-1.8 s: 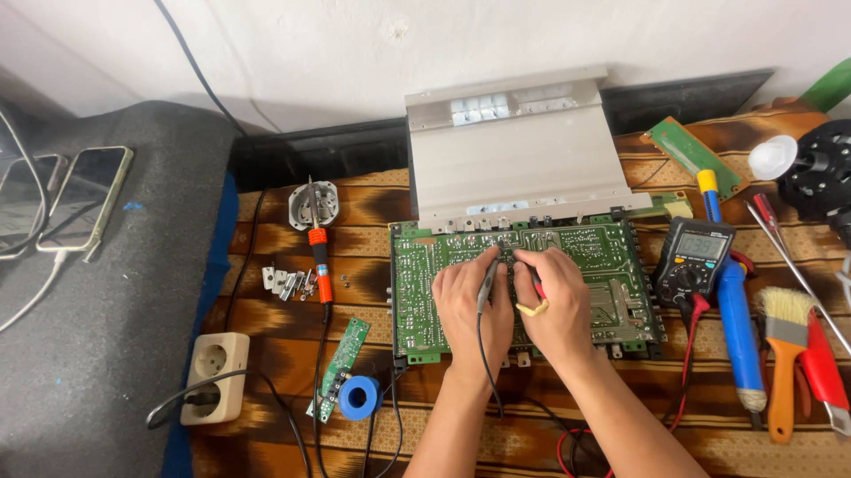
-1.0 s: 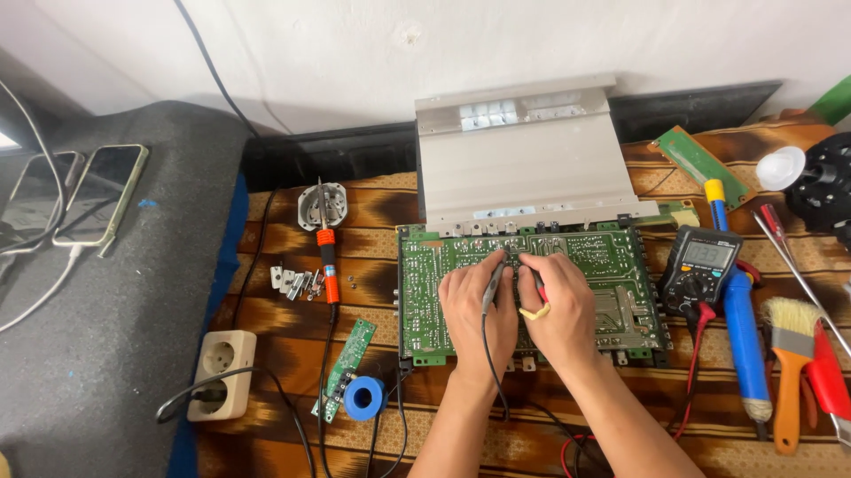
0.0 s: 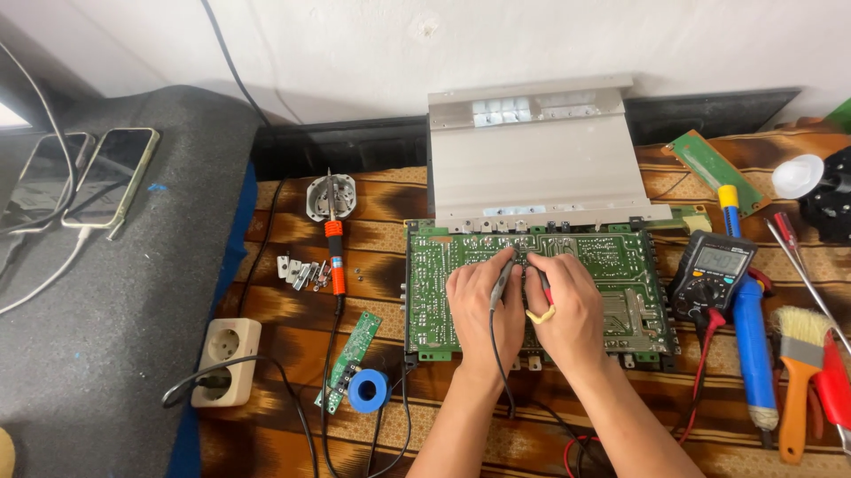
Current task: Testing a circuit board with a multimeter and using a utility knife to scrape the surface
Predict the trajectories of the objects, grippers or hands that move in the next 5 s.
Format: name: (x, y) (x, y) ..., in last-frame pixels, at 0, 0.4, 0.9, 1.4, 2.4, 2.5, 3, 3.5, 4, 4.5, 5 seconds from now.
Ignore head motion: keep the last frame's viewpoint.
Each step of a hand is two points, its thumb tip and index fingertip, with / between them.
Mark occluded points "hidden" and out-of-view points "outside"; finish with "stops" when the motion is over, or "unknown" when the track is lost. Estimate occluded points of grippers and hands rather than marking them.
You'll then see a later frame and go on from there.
grey multimeter probe with black lead: (501, 281) (501, 281) (503, 284) (496, 283) (477, 281) (481, 278) (485, 278) (475, 281) (503, 289) stops
multimeter probe with red lead and yellow tape: (544, 284) (551, 279) (552, 281) (551, 283) (591, 284) (600, 280) (552, 282) (566, 281) (582, 271) (567, 271) (564, 272)
left hand: (518, 266)/(511, 252) (517, 266)/(511, 252) (520, 267)/(514, 254) (513, 267)/(510, 252) (495, 262)/(493, 243) (501, 261)/(498, 247) (503, 261)/(502, 248) (498, 267)/(500, 261) (525, 277)/(525, 264) stops
right hand: (530, 268)/(527, 257) (535, 261)/(533, 249) (535, 264)/(530, 253) (533, 267)/(528, 256) (579, 275)/(572, 247) (590, 275)/(596, 241) (539, 285)/(541, 255) (558, 277)/(550, 265) (580, 271)/(569, 264) (566, 270)/(559, 259) (563, 270)/(557, 258)

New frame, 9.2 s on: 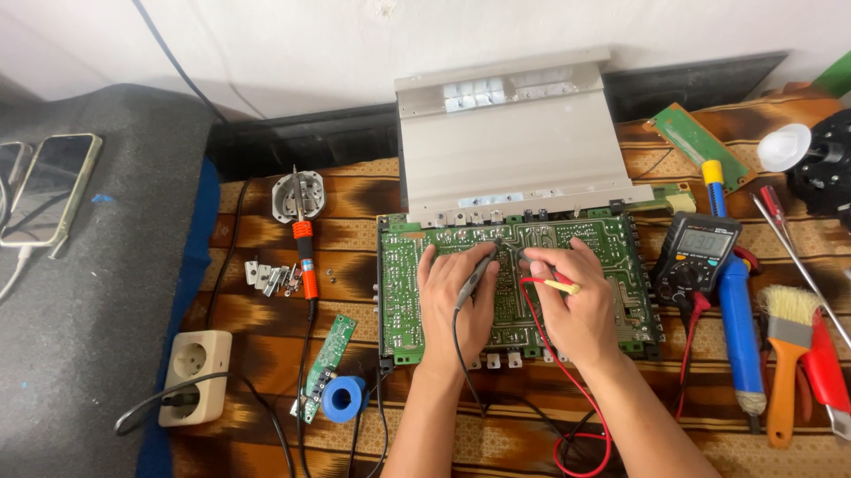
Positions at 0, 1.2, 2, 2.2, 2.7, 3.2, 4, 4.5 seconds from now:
grey multimeter probe with black lead: (473, 280) (471, 279) (463, 278) (464, 278) (465, 277) (452, 292) (704, 386) (704, 386)
multimeter probe with red lead and yellow tape: (551, 271) (545, 269) (545, 267) (553, 267) (547, 268) (565, 321) (591, 399) (591, 399)
red utility knife: (824, 373) (824, 373) (824, 373) (824, 373) (824, 373) (824, 373) (749, 330) (696, 301)
left hand: (498, 261)/(493, 248) (493, 264)/(491, 255) (486, 264)/(487, 262) (486, 263)/(487, 261) (487, 263)/(488, 260) (489, 282)/(488, 263) (474, 412)/(467, 377) (450, 272)/(406, 243)
right hand: (535, 263)/(526, 255) (548, 265)/(535, 268) (546, 262)/(534, 266) (548, 261)/(538, 264) (546, 261)/(533, 268) (560, 336)/(545, 324) (786, 310)/(776, 318) (649, 268)/(621, 259)

